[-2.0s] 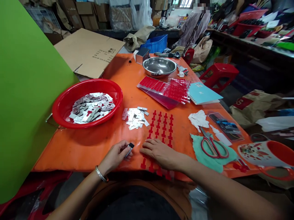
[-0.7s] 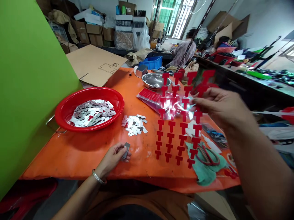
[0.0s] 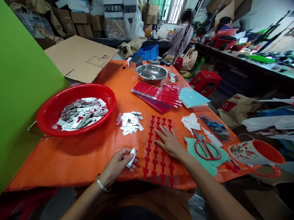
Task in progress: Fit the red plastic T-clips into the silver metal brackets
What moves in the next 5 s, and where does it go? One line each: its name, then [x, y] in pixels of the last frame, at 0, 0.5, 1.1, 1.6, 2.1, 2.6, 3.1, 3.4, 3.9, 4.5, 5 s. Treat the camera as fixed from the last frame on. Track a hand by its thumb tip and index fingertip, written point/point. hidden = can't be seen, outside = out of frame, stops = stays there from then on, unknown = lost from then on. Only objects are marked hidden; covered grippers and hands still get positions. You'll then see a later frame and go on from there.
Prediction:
clear sheet of red T-clips: [160, 148] [159, 137] stops
silver metal bracket: [131, 158] [132, 157] [141, 139] [145, 136] [146, 138] [143, 146] [143, 146] [144, 146] [145, 148] stops
red plastic T-clip: [147, 161] [147, 161] [148, 150] [148, 153] [150, 149] [144, 149] [144, 149] [145, 148] stops
left hand: [136, 154]/[135, 156] [136, 157]/[135, 154] [145, 140]/[143, 137] [148, 137]/[147, 135] [149, 143]/[149, 137] [149, 151]/[150, 143] [149, 152]/[151, 144] [149, 150]/[151, 144] [149, 148]/[151, 144] [150, 149]/[153, 145] [150, 151]/[154, 146]
right hand: [157, 140]/[155, 130] [157, 139]/[155, 138] [151, 149]/[149, 149] [153, 154]/[152, 156] [152, 147]/[157, 147] [146, 147]/[150, 146] [146, 147]/[150, 146] [146, 147]/[150, 147] [149, 147]/[150, 147] [150, 144]/[152, 144] [150, 145]/[157, 140]

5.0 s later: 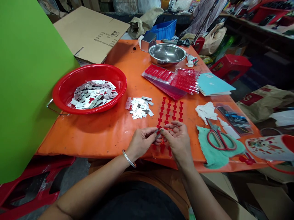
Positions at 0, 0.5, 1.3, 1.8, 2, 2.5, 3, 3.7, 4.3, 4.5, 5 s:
silver metal bracket: hidden hidden [139, 117] [144, 132] [146, 133] [158, 131] [157, 131] [158, 131] [155, 131] stops
red plastic T-clip: hidden hidden hidden hidden [163, 139] [164, 137] [164, 137] [163, 133] [157, 132] stops
left hand: [162, 134]/[165, 130] [155, 132]/[158, 131] [111, 109]/[115, 107] [146, 132]/[146, 134] [149, 133]/[147, 135] [160, 131]/[158, 132] [159, 131]/[157, 131] [164, 135]/[161, 130] [159, 136]/[160, 131] stops
right hand: [162, 129]/[169, 124] [163, 122]/[157, 129] [143, 116]/[141, 116] [159, 130]/[156, 127] [168, 135]/[165, 134] [167, 137]/[166, 137] [167, 137]/[164, 140] [162, 133]/[167, 133] [157, 133]/[161, 132] stops

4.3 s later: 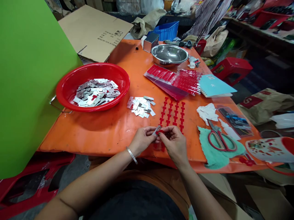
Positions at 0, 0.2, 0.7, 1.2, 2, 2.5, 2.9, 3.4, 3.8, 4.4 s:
silver metal bracket: [157, 130] [156, 130] [157, 130] [157, 131] [158, 132] [131, 114] hidden hidden hidden hidden
silver metal bracket: hidden hidden hidden hidden hidden hidden [147, 114] [148, 138] [156, 136] [163, 132]
red plastic T-clip: [159, 131] [159, 131] [160, 131] [160, 129] [160, 128] [134, 111] hidden hidden hidden hidden
left hand: [161, 135]/[162, 130] [161, 135]/[162, 130] [162, 135]/[162, 131] [161, 134]/[162, 132] [162, 133]/[163, 131] [130, 116]/[132, 112] [97, 97]/[96, 90] [148, 136]/[150, 135] [161, 139]/[156, 138] [167, 132]/[166, 133]
right hand: [159, 131]/[163, 131] [159, 132]/[163, 131] [159, 132]/[163, 131] [164, 130]/[164, 131] [162, 128]/[171, 125] [151, 120]/[148, 122] [147, 115]/[147, 116] [155, 136]/[152, 138] [180, 135]/[177, 134] [175, 139]/[175, 140]

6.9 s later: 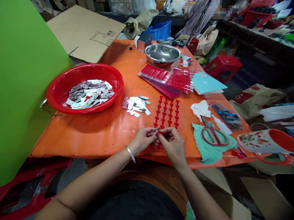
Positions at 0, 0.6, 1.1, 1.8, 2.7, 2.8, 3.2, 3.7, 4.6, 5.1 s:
silver metal bracket: [156, 132] [157, 132] [157, 133] [152, 138] hidden hidden hidden hidden hidden hidden
silver metal bracket: hidden hidden hidden hidden hidden [134, 114] [138, 131] [154, 129] [166, 135] [167, 134]
left hand: [162, 136]/[162, 131] [161, 133]/[163, 129] [161, 134]/[164, 130] [157, 136]/[160, 136] [94, 105]/[95, 97] [105, 112]/[108, 107] [137, 130]/[138, 124] [157, 131]/[157, 131] [170, 134]/[171, 133] [170, 139]/[172, 133]
right hand: [159, 133]/[162, 132] [163, 128]/[164, 129] [162, 128]/[164, 130] [156, 129]/[155, 136] [135, 113]/[136, 116] [139, 113]/[138, 117] [144, 129]/[141, 133] [181, 137]/[179, 138] [183, 140]/[182, 140] [175, 135]/[179, 135]

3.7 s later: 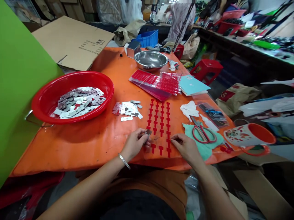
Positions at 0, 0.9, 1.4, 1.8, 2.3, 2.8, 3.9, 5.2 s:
silver metal bracket: [146, 133] [158, 137] [159, 137] [154, 138] [152, 138] [152, 137] [154, 138] hidden
red plastic T-clip: [169, 142] [170, 142] [165, 138] [156, 140] [155, 139] [155, 138] [156, 136] hidden
left hand: [149, 134]/[149, 135] [162, 136]/[163, 136] [162, 141]/[163, 135] [161, 144]/[161, 138] [159, 143]/[160, 137] [159, 141]/[159, 137] [160, 140]/[162, 138] [71, 110]/[73, 102]
right hand: [172, 139]/[171, 140] [174, 141]/[173, 142] [166, 137]/[170, 137] [157, 139]/[161, 138] [156, 138]/[159, 137] [155, 138]/[158, 137] [157, 135]/[160, 137] [125, 119]/[124, 121]

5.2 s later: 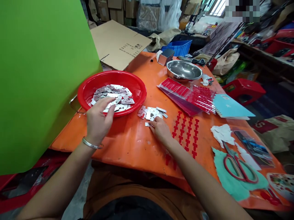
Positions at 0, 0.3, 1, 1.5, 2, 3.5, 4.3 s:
silver metal bracket: [149, 124] [152, 126] [168, 149] [180, 158] [177, 158] [182, 157] [184, 157]
red plastic T-clip: hidden hidden [173, 161] hidden hidden [187, 159] [189, 157]
left hand: [115, 106]/[117, 99] [143, 128]/[143, 125] [171, 151]/[166, 149] [186, 159]/[181, 159] [183, 159]/[180, 158] [192, 165]/[188, 159] [194, 162]/[191, 159]
right hand: [150, 124]/[148, 126] [154, 124]/[151, 127] [201, 159]/[198, 158] [187, 167]/[187, 169] [191, 169]/[188, 170] [186, 159]/[189, 159] [193, 157]/[193, 157]

